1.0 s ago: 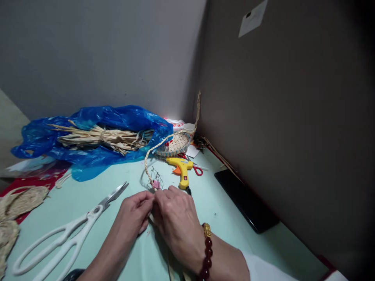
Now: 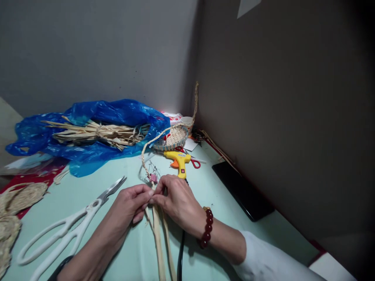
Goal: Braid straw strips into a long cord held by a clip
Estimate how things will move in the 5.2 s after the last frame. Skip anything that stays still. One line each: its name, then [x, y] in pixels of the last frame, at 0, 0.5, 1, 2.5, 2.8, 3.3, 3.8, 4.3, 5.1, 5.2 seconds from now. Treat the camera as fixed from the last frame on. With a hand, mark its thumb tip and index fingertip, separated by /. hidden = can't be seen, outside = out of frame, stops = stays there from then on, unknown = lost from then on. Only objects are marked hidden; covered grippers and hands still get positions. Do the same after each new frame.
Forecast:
right hand: [153, 198]/[157, 196] [144, 205]/[153, 191] [154, 193]/[154, 195] [157, 190]/[150, 193] [155, 194]/[157, 197] [157, 189]/[155, 198] [159, 192]/[158, 198] [149, 207]/[144, 207] [146, 193]/[149, 202] [147, 192]/[147, 200]

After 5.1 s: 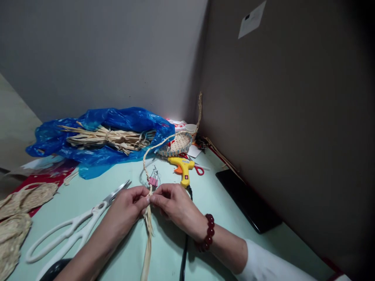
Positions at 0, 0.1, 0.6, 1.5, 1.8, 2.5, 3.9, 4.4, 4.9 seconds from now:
left hand: [158, 199]/[151, 206] [155, 199]/[151, 208] [151, 201]/[151, 210] [149, 197]/[146, 211] [154, 210]/[158, 219] [164, 195]/[156, 206] [162, 199]/[155, 204] [161, 199]/[159, 203] [161, 200]/[158, 199]
right hand: [151, 197]/[152, 206] [151, 196]/[151, 204] [155, 199]/[153, 204] [155, 196]/[153, 200] [154, 193]/[150, 199] [157, 195]/[153, 203] [149, 238]/[146, 236] unknown

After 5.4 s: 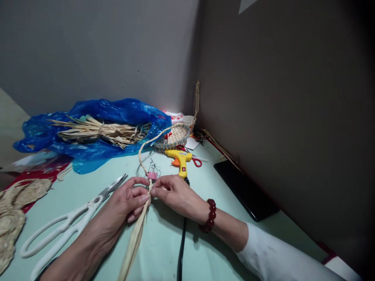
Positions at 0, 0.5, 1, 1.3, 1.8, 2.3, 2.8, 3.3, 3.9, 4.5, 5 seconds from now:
left hand: [155, 191]/[149, 183] [152, 193]/[146, 190] [154, 194]/[152, 200] [151, 193]/[150, 200] [153, 191]/[147, 208] unknown

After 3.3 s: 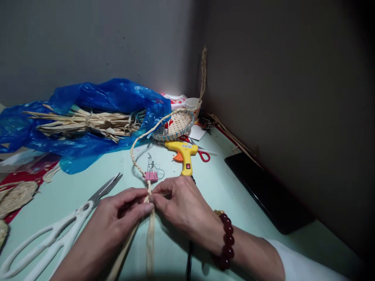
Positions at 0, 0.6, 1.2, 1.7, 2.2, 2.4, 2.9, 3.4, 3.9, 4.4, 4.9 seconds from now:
left hand: [153, 202]/[156, 198] [146, 202]/[151, 201] [154, 202]/[149, 191] [152, 203]/[147, 188] [145, 199]/[142, 172] [149, 202]/[145, 168] [151, 194]/[146, 191] [157, 193]/[153, 207] [159, 198]/[153, 209] [154, 197]/[143, 216] [153, 199]/[149, 210]
right hand: [155, 196]/[151, 206] [155, 200]/[152, 208] [152, 198]/[147, 216] [151, 198]/[148, 213] [145, 200]/[140, 200] [149, 198]/[141, 206] [148, 200]/[144, 201] [155, 201]/[146, 208] [160, 199]/[158, 215] [162, 204]/[163, 212] [147, 225]/[149, 231]

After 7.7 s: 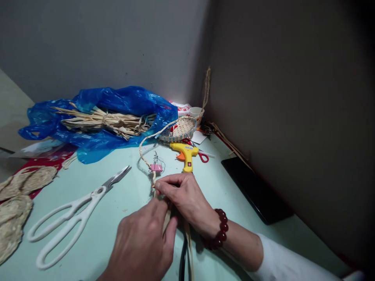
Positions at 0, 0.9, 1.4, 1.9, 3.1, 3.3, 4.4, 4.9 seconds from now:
left hand: [165, 214]/[166, 213] [160, 191]/[156, 201] unknown
right hand: [157, 184]/[153, 194] [165, 197]/[166, 205] [154, 210]/[151, 208] [157, 191]/[154, 187] [161, 190]/[159, 206] [159, 191]/[164, 208] [159, 191]/[149, 204] [163, 194]/[155, 184]

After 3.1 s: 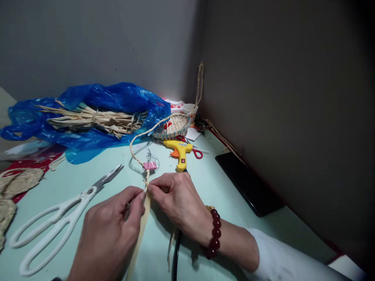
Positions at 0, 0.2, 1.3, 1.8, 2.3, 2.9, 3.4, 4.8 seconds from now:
braided straw cord with loose strands: [148, 179] [147, 179] [145, 181] [147, 179] [143, 171] [140, 181] [141, 181] [143, 176]
single straw strip: [224, 140] [224, 140] [224, 140] [224, 140] [224, 140] [206, 117] [212, 110] [163, 205]
left hand: [145, 196]/[145, 204] [150, 207]/[151, 211] [153, 190]/[151, 194] [156, 197]/[149, 194] [155, 200]/[146, 186] [147, 188]/[143, 193] [149, 186]/[142, 197] [149, 194]/[147, 194]
right hand: [153, 188]/[151, 204] [151, 189]/[156, 206] [151, 189]/[141, 202] [155, 192]/[147, 182] [153, 203]/[145, 186] [199, 132]/[203, 126] [207, 124]/[212, 119] [157, 200]/[163, 205]

